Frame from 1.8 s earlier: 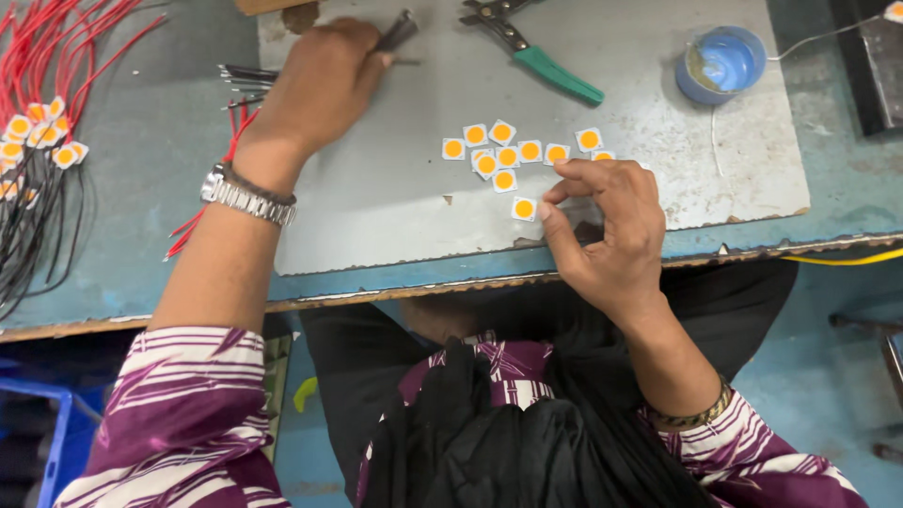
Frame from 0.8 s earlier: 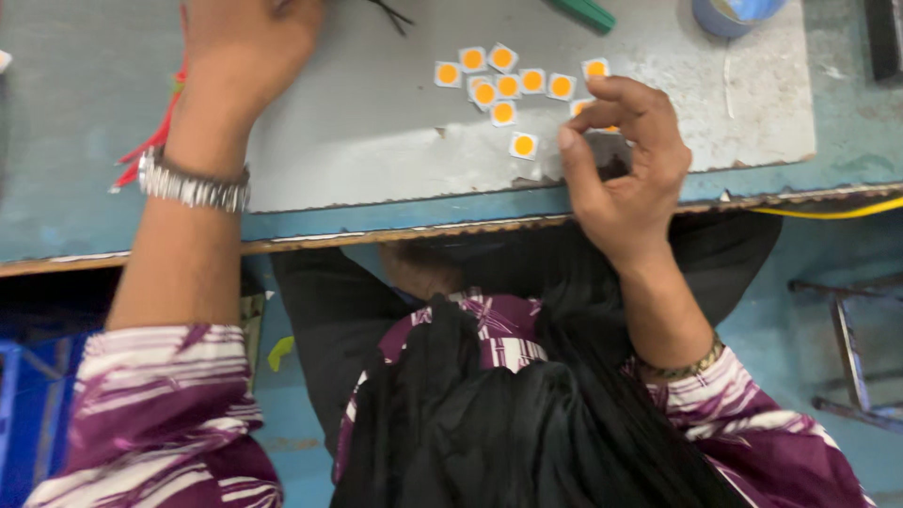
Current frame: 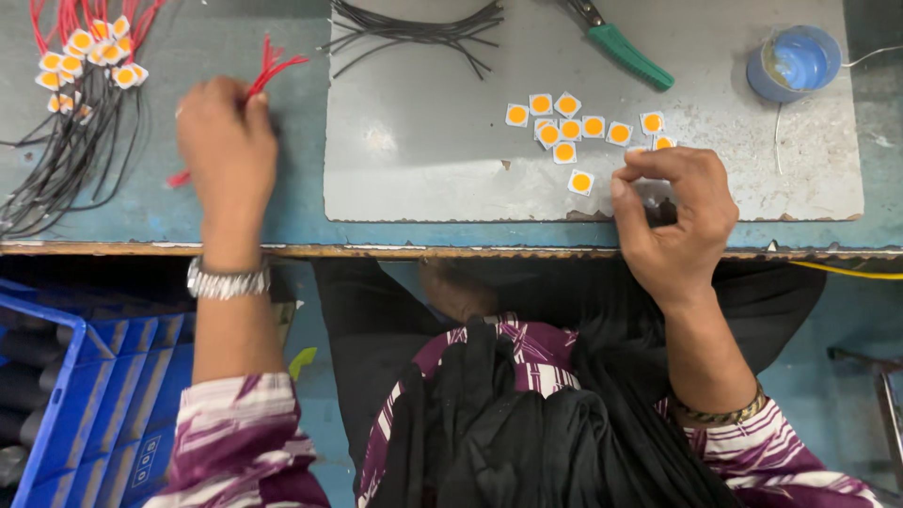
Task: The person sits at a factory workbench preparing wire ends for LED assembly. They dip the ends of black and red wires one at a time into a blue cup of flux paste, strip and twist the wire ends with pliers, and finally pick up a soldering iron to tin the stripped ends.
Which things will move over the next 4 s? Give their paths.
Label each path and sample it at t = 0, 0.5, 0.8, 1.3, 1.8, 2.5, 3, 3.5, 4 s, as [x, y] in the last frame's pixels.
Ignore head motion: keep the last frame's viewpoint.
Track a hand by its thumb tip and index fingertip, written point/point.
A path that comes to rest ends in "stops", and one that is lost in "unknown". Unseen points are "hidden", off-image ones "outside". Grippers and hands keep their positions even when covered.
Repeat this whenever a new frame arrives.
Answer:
bundle of red wires: [243, 107] [488, 306] [515, 329] [532, 343] [529, 340] [632, 284] [622, 379] [674, 336] [534, 340]
left hand: [257, 95]/[249, 98] [500, 293]/[509, 294] [515, 320]/[530, 314] [537, 321]/[542, 323] [530, 338]/[531, 332] [369, 347]/[359, 345] [540, 364]/[541, 317] [670, 358]/[674, 331] [535, 349]/[537, 341]
right hand: [623, 179]/[636, 171] [511, 294]/[487, 256] [557, 296]/[533, 299] [566, 314]/[547, 313] [567, 301]/[547, 299] [679, 266]/[673, 284] [608, 367]/[599, 348] [682, 339]/[680, 329] [548, 355]/[542, 328]

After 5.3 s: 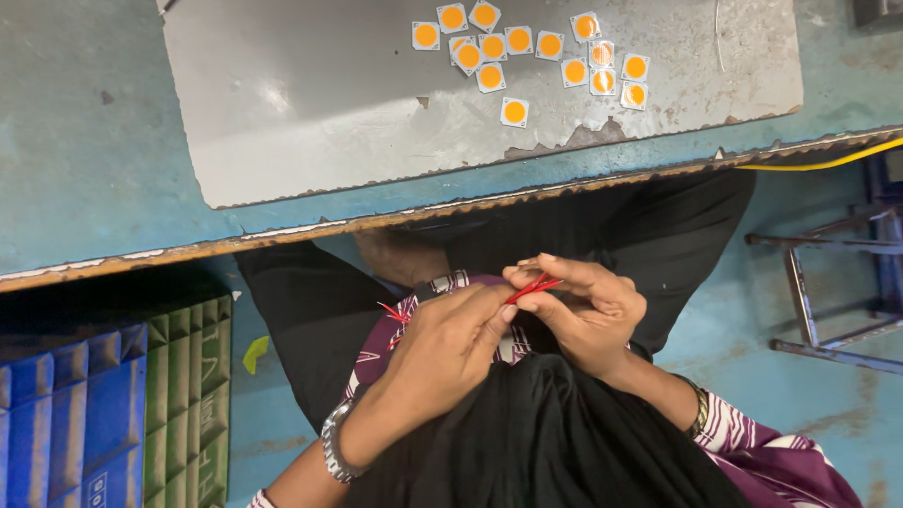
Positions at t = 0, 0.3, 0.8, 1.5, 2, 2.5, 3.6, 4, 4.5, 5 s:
bundle of red wires: [505, 299] [504, 301] [507, 297] [458, 300] [467, 318] [493, 305] [481, 299] [490, 300] [446, 301] [441, 296]
left hand: [511, 312]/[515, 295] [521, 311]/[523, 298] [515, 305]/[515, 302] [486, 288]/[481, 288] [500, 307]/[498, 299] [506, 305]/[507, 293] [490, 291]/[503, 282] [489, 298]/[503, 314] [476, 286]/[475, 277] [465, 281]/[464, 274]
right hand: [527, 297]/[542, 255] [532, 298]/[539, 259] [529, 295]/[515, 282] [499, 280]/[483, 258] [515, 294]/[512, 259] [522, 295]/[532, 245] [519, 278]/[491, 273] [509, 283]/[486, 276] [492, 275]/[473, 258] [478, 267]/[458, 258]

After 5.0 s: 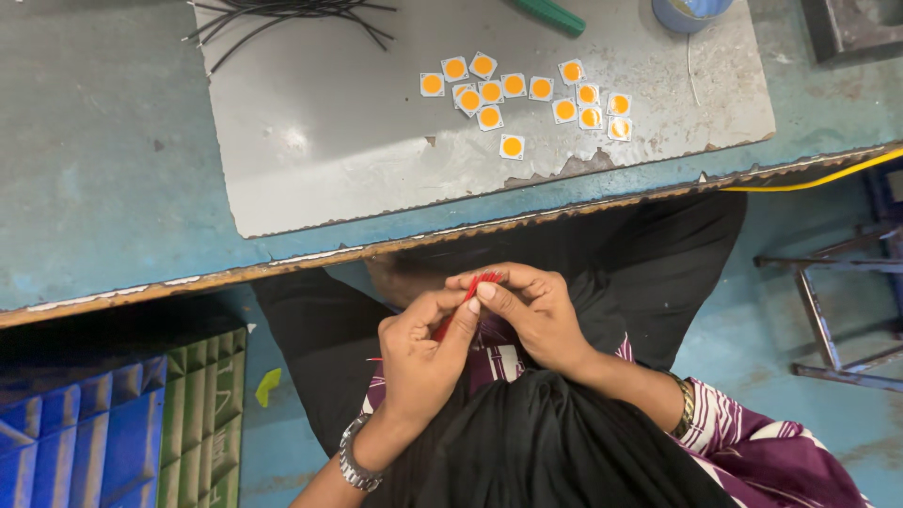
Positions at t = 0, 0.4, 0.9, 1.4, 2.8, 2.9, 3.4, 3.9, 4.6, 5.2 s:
bundle of red wires: [451, 317] [459, 302] [461, 304] [471, 309] [499, 322] [496, 322] [512, 316] [519, 309] [512, 317] [464, 317]
left hand: [473, 303]/[472, 296] [469, 303]/[475, 300] [468, 304]/[472, 303] [480, 308]/[482, 304] [519, 321]/[527, 317] [516, 320]/[524, 317] [540, 322]/[544, 310] [552, 316]/[550, 302] [533, 313]/[536, 307] [532, 322]/[531, 313]
right hand: [486, 289]/[467, 281] [482, 295]/[474, 252] [483, 293]/[482, 240] [503, 305]/[504, 242] [530, 297]/[528, 255] [529, 303]/[525, 257] [560, 315]/[567, 282] [566, 294]/[577, 255] [566, 302]/[533, 270] [556, 306]/[538, 299]

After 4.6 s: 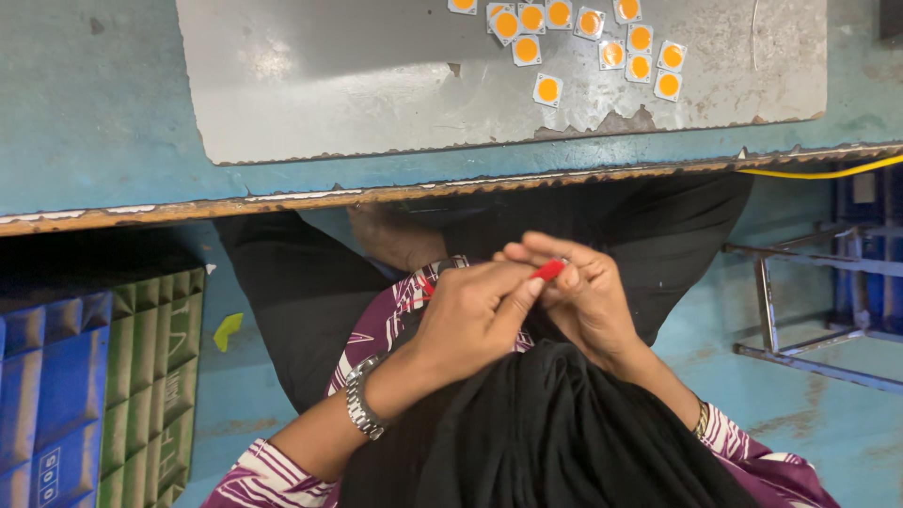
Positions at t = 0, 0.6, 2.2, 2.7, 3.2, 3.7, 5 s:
bundle of red wires: [508, 284] [458, 279] [427, 241] [442, 241] [455, 253] [428, 251] [423, 252]
green-handled cutting pliers: outside outside outside outside [790, 17] [520, 261] [512, 278]
left hand: [534, 281]/[536, 275] [532, 290]/[532, 281] [426, 248]/[434, 243] [445, 244]/[449, 249] [470, 252]/[472, 249] [449, 247]/[455, 245] [445, 249]/[459, 243]
right hand: [566, 273]/[532, 236] [555, 275]/[537, 266] unknown

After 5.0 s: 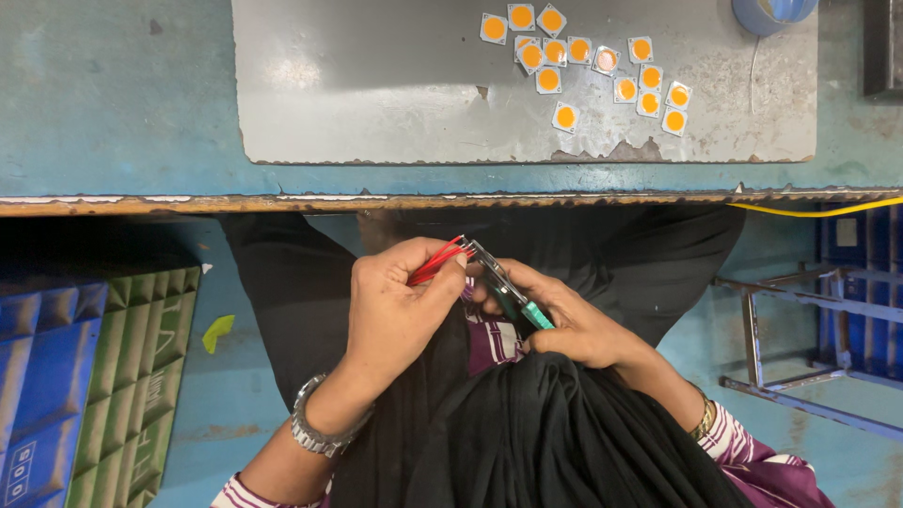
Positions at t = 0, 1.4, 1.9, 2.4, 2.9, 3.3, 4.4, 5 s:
left hand: [456, 262]/[469, 257] [456, 273]/[468, 273] [453, 274]/[464, 268] [453, 278]/[464, 270] [448, 266]/[452, 259] [448, 260]/[448, 259] [460, 268]/[469, 256] [459, 266]/[467, 258]
right hand: [531, 344]/[474, 270] [531, 349]/[469, 278] [529, 348]/[467, 280] [532, 347]/[469, 283] [548, 334]/[474, 270] [553, 344]/[474, 274] [531, 340]/[480, 260] [526, 337]/[477, 261]

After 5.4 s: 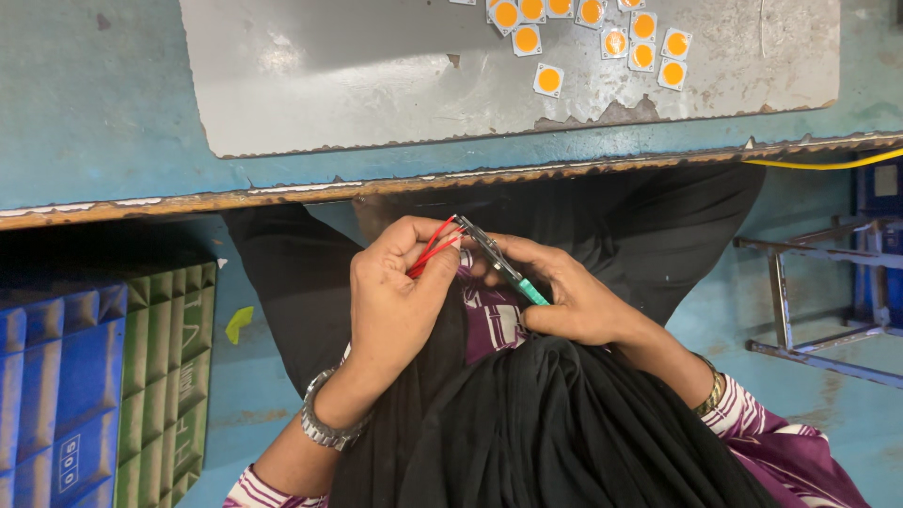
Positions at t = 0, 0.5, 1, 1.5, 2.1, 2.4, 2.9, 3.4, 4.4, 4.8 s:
green-handled cutting pliers: [508, 270] [506, 270] [505, 265] [493, 276] stops
left hand: [452, 247]/[458, 236] [450, 248]/[456, 237] [438, 250]/[439, 240] [434, 245]/[428, 229] [425, 248]/[422, 235] [428, 248]/[433, 239] [437, 249]/[437, 242] [432, 247]/[429, 237] [435, 243]/[437, 240] [434, 245]/[434, 242]
right hand: [528, 316]/[472, 242] [527, 314]/[469, 243] [525, 315]/[464, 245] [513, 320]/[455, 252] [508, 320]/[451, 249] [512, 323]/[448, 251] [516, 324]/[452, 247] [507, 319]/[452, 243] stops

